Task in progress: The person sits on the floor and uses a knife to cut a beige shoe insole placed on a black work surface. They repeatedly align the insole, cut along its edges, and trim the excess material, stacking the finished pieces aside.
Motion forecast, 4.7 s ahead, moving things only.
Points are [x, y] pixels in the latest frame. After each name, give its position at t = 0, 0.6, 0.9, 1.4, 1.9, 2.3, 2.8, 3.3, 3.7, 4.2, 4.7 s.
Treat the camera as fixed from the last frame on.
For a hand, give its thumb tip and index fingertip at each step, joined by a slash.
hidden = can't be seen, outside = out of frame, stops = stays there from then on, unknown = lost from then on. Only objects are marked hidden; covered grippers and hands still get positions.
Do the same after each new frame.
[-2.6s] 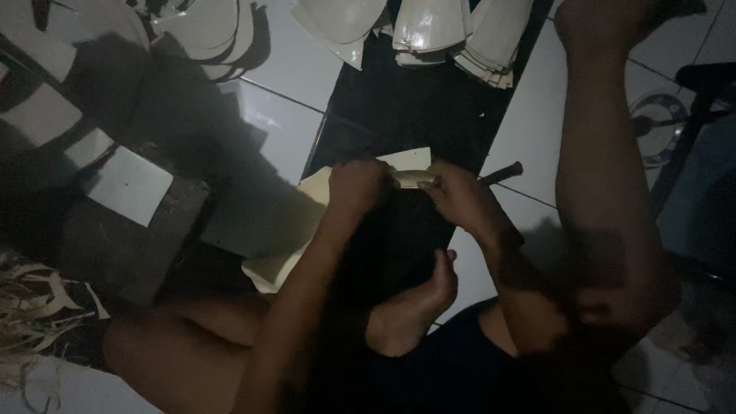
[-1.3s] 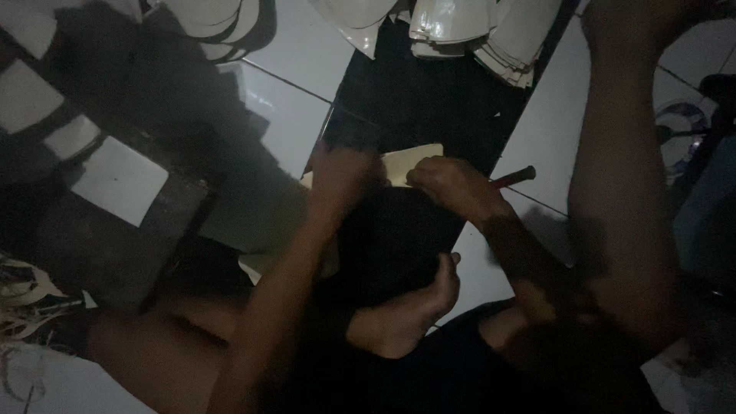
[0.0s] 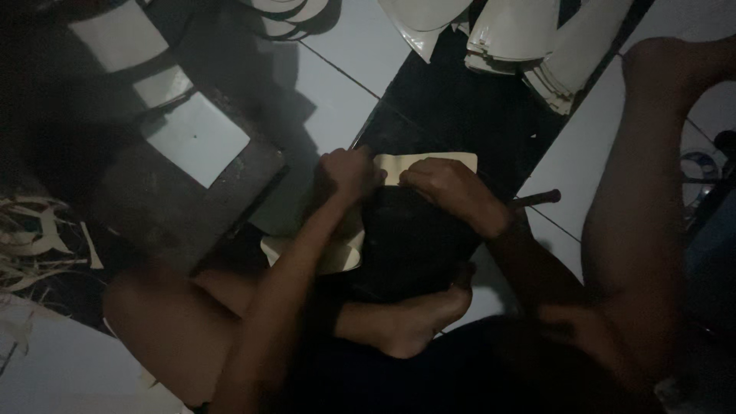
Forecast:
beige U-shaped shoe piece: [393, 169] [395, 169] [402, 169] [399, 168] [410, 166] [435, 189] [435, 179] [394, 173] [393, 184] [442, 171] [434, 164]
left hand: [380, 175]/[363, 163] [373, 169]/[358, 164] [374, 169]/[359, 163] [368, 159]/[354, 151] [376, 162]/[358, 154] [390, 190]/[393, 175] [419, 181]/[413, 157] [397, 215]/[358, 190] [396, 233]/[353, 207] [409, 161]/[415, 133] [401, 165]/[400, 162]
right hand: [411, 185]/[406, 182] [393, 198]/[382, 181] [404, 201]/[393, 182] [404, 193]/[391, 170] [437, 188]/[435, 156] [481, 182]/[500, 153] [444, 206]/[445, 194] [423, 191]/[416, 183] [429, 192]/[448, 160] [451, 195]/[456, 212] [446, 189]/[446, 184]

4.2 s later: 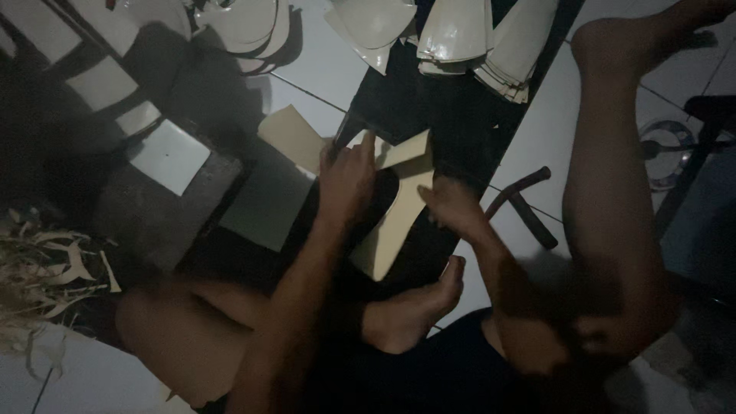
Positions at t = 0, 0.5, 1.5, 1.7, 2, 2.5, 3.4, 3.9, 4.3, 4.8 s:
beige U-shaped shoe piece: [405, 167] [397, 162] [376, 157] [380, 153] [392, 134] [389, 133] [417, 219] [414, 215] [405, 216] [390, 222]
left hand: [370, 161]/[371, 135] [367, 167]/[366, 164] [361, 186]/[352, 183] [364, 180]/[345, 179] [362, 181]/[344, 175] [345, 176]/[337, 174] [358, 160]/[351, 158] [335, 165]/[317, 142] [321, 166]/[308, 152] [301, 176]/[290, 163]
right hand: [418, 188]/[427, 205] [411, 183]/[412, 179] [385, 169]/[384, 164] [393, 170]/[392, 165] [371, 174]/[363, 173] [373, 171]/[360, 169] [411, 184]/[408, 179] [393, 177]/[394, 171] [370, 177]/[363, 171] [321, 172]/[313, 171]

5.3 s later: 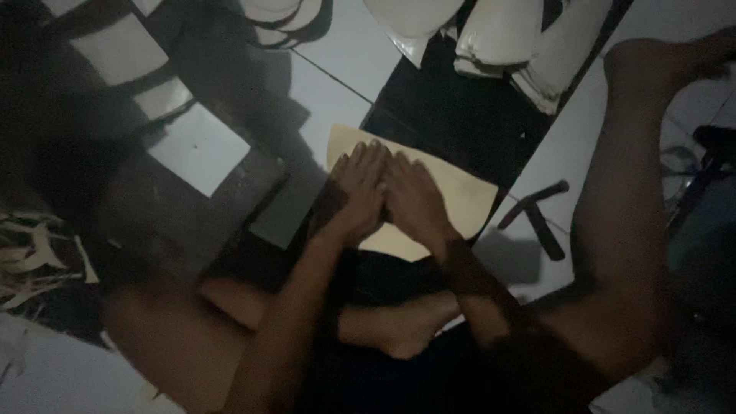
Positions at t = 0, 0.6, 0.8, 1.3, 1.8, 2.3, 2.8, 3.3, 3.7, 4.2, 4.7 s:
beige U-shaped shoe piece: [443, 198] [448, 200] [450, 213] [462, 154] [452, 156] [410, 117] [402, 108] [399, 105] [395, 107] [400, 99] [400, 93]
small dark hammer: [536, 217] [543, 201] [532, 204] [524, 208] [509, 215] [473, 207] [454, 194] [458, 207] [456, 172] [462, 181] [474, 117]
left hand: [378, 191]/[385, 153] [374, 155]/[366, 125] [369, 153]/[359, 135] [359, 212]/[350, 208] [426, 243]/[418, 229] [428, 233]/[428, 214] [423, 251]/[429, 233] [422, 251]/[427, 234] [423, 245]/[426, 227] [434, 231]/[417, 207] [426, 198]/[416, 193]
right hand: [386, 193]/[393, 170] [654, 33]/outside [650, 77]/[734, 55] [534, 210]/[564, 182] [512, 217]/[519, 201] [461, 213]/[454, 202] [434, 196]/[430, 181] [426, 180]/[425, 174] [426, 173]/[426, 166] [430, 181]/[428, 173] [443, 126]/[440, 127]

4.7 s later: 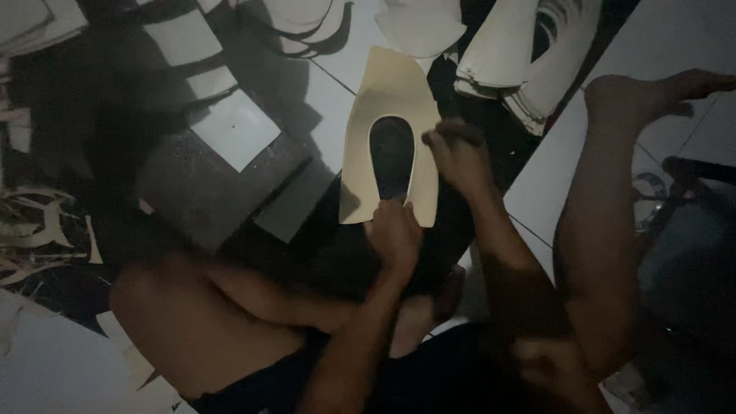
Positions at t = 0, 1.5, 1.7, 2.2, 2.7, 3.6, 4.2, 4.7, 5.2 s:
beige U-shaped shoe piece: [392, 105] [431, 164] [427, 158] [418, 150] [432, 165] [425, 213] [422, 202] [408, 198] [414, 202]
small dark hammer: [458, 135] [446, 219] [450, 207] [453, 192] [469, 225] [447, 188] [442, 125] [461, 145] [455, 187]
left hand: [411, 206]/[402, 200] [398, 216]/[395, 193] [412, 215]/[407, 185] [411, 214]/[400, 183] [412, 223]/[405, 198] [415, 215]/[416, 184] [415, 224]/[418, 194] [418, 218]/[423, 189] [417, 218]/[420, 188]
right hand: [432, 135]/[429, 137] [426, 218]/[426, 208] [424, 195]/[431, 189] [422, 185]/[422, 174] [447, 212]/[446, 205] [424, 177]/[424, 160] [412, 110]/[417, 113] [429, 133]/[427, 121] [432, 174]/[430, 165]

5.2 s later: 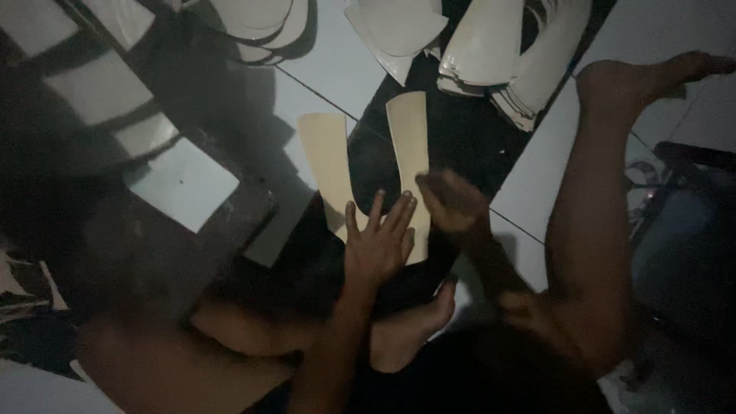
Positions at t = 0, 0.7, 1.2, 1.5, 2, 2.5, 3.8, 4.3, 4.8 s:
beige U-shaped shoe piece: [405, 219] [384, 237] [404, 240] [407, 238] [438, 330] [731, 35] [588, 133] stops
small dark hammer: [449, 193] [421, 274] [492, 258] [530, 246] [530, 271] stops
left hand: [410, 231]/[411, 200] [362, 267]/[354, 236] [363, 256]/[362, 234] [381, 248]/[375, 220] [393, 298]/[385, 287] [361, 235]/[337, 200] outside outside [132, 270]/[98, 295]
right hand: [422, 189]/[419, 180] [395, 257]/[394, 241] [466, 239]/[470, 218] [492, 244]/[489, 222] [439, 264]/[443, 249] [602, 104]/[616, 84] [451, 217]/[452, 198] [440, 205]/[439, 188] [444, 199]/[440, 184]

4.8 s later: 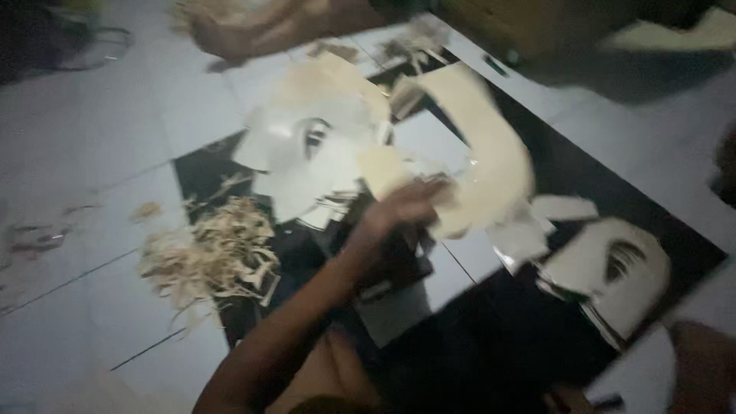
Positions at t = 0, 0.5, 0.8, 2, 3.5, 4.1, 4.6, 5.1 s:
small dark hammer: [598, 404] [598, 404] [598, 404] [598, 404] [577, 361] [571, 361] [550, 347] [550, 352]
cream U-shaped shoe piece: [489, 173] [447, 272] [448, 280] [453, 286] [457, 295] stops
left hand: [411, 216]/[415, 207] [415, 277]/[412, 274] [427, 315]/[425, 304] [499, 352]/[515, 347] [520, 359]/[529, 350] [509, 349]/[519, 340] [509, 350]/[518, 341] [495, 349]/[506, 343]
right hand: [533, 348]/[533, 338] [557, 374]/[553, 364] [541, 363]/[540, 354] [544, 373]/[528, 351] [560, 375]/[563, 366] [554, 367]/[557, 359] [532, 358]/[535, 343] [534, 356]/[538, 347]

